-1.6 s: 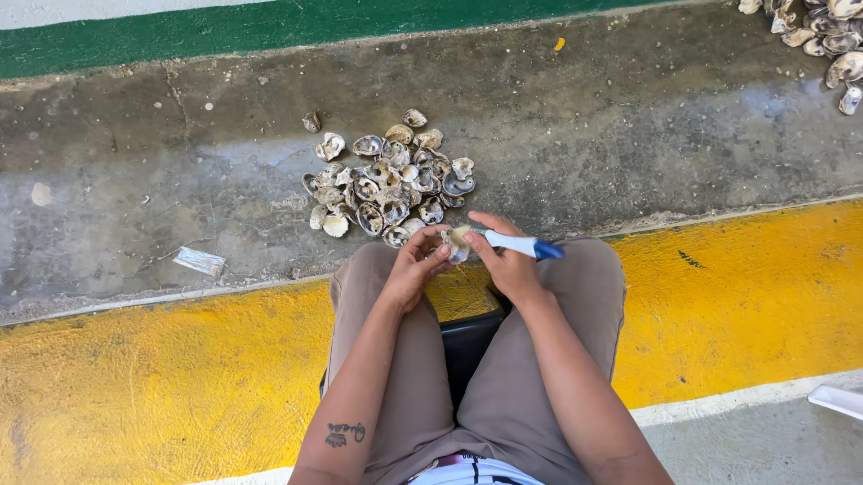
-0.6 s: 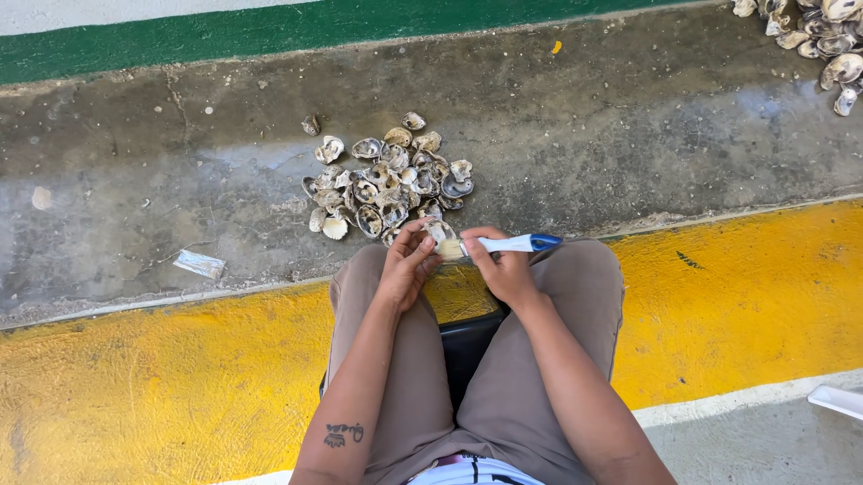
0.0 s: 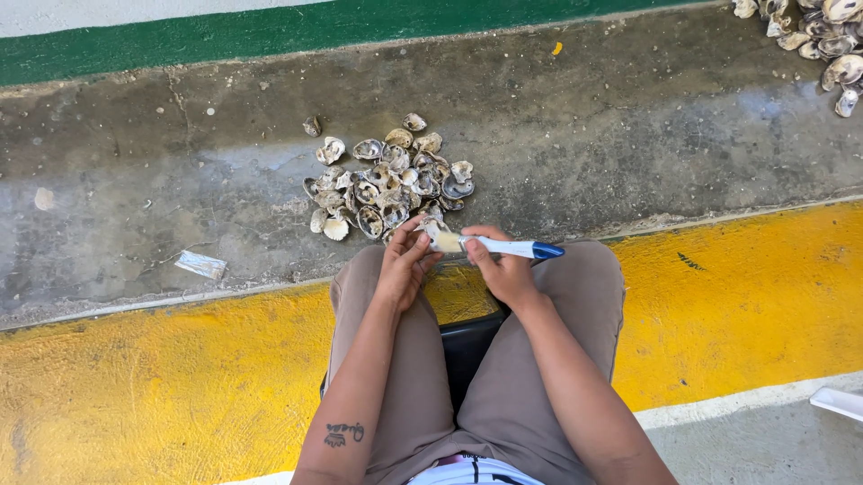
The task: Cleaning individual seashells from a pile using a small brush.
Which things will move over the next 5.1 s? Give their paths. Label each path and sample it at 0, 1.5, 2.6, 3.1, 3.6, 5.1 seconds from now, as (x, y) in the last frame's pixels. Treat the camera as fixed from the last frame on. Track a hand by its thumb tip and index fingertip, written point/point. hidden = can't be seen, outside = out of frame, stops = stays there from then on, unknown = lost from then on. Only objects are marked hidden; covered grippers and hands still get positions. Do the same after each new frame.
white and blue paintbrush: (498, 247) (494, 243) (488, 248) (485, 248) (484, 257) (485, 249)
left hand: (425, 236)/(425, 218) (434, 242)/(438, 232) (425, 237)/(432, 229) (432, 241)/(439, 234) (422, 236)/(430, 228) (427, 236)/(435, 228)
right hand: (471, 242)/(466, 233) (464, 242)/(463, 238) (461, 243)/(462, 222) (454, 246)/(454, 229) (455, 256)/(454, 247) (458, 248)/(459, 230)

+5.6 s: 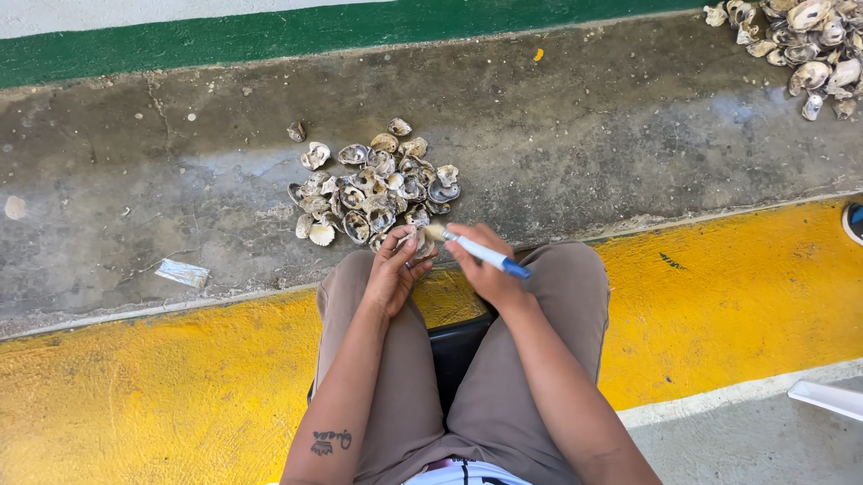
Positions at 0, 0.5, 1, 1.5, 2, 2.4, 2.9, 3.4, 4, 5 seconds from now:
white and blue paintbrush: (477, 251) (514, 224) (488, 230) (495, 227) (481, 234) (484, 237) (485, 245) (485, 239) (479, 242) (485, 227)
left hand: (412, 240)/(414, 230) (433, 260)/(417, 225) (437, 261)/(427, 236) (443, 265)/(434, 241) (435, 265)/(417, 229) (436, 267)/(418, 230) (435, 270)/(415, 232) (441, 272)/(423, 240) (446, 274)/(419, 221) (433, 263)/(411, 228)
right hand: (447, 246)/(449, 230) (493, 215)/(485, 207) (468, 227)/(464, 224) (471, 224)/(468, 223) (457, 236)/(454, 230) (455, 240)/(460, 235) (452, 247)/(458, 239) (455, 242)/(462, 237) (451, 245)/(458, 237) (457, 227)/(465, 223)

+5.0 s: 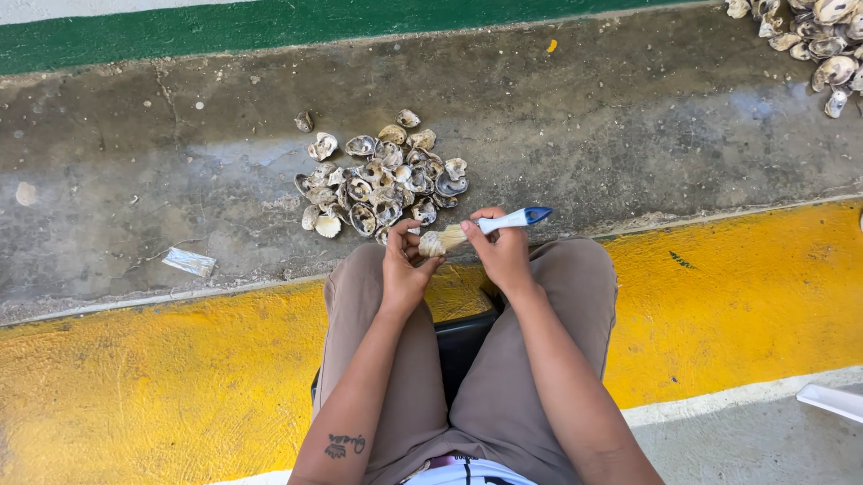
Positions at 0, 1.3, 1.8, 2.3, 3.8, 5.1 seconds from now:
white and blue paintbrush: (494, 225) (499, 230) (505, 228) (493, 233) (473, 254) (482, 243)
oyster shell: (430, 245) (446, 258) (439, 247) (432, 253) (424, 251) (424, 251)
left hand: (440, 260)/(419, 225) (431, 252)/(437, 233) (448, 269)/(434, 221) (448, 265)/(427, 225) (441, 256)/(415, 237) (442, 257)/(413, 223)
right hand: (465, 225)/(473, 220) (475, 232)/(469, 223) (476, 225)/(475, 212) (468, 233)/(470, 223) (448, 252)/(448, 241) (456, 239)/(458, 226)

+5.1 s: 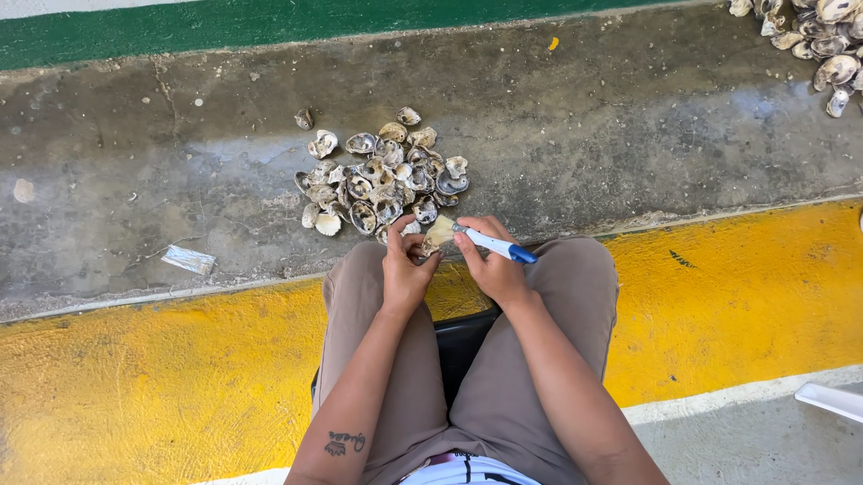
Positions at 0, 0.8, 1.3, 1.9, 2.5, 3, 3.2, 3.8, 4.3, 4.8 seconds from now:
white and blue paintbrush: (483, 241) (494, 235) (483, 236) (478, 246) (497, 228) (506, 217) (507, 218) (493, 230) (483, 263) (492, 251)
oyster shell: (425, 248) (425, 245) (423, 245) (428, 242) (420, 246) (434, 236) (434, 237) (418, 228) (421, 240) (422, 240)
left hand: (442, 254)/(413, 220) (440, 254)/(415, 217) (439, 252)/(414, 216) (439, 256)/(425, 227) (439, 249)/(426, 240) (436, 248)/(425, 241) (427, 241)/(421, 236) (412, 236)/(401, 209) (407, 235)/(412, 223) (410, 236)/(410, 226)
right hand: (456, 236)/(459, 224) (463, 233)/(463, 220) (456, 235)/(457, 223) (449, 250)/(449, 239) (469, 226)/(466, 217) (480, 213)/(478, 210) (484, 212)/(477, 209) (462, 231)/(465, 223) (459, 268)/(454, 257) (465, 253)/(463, 242)

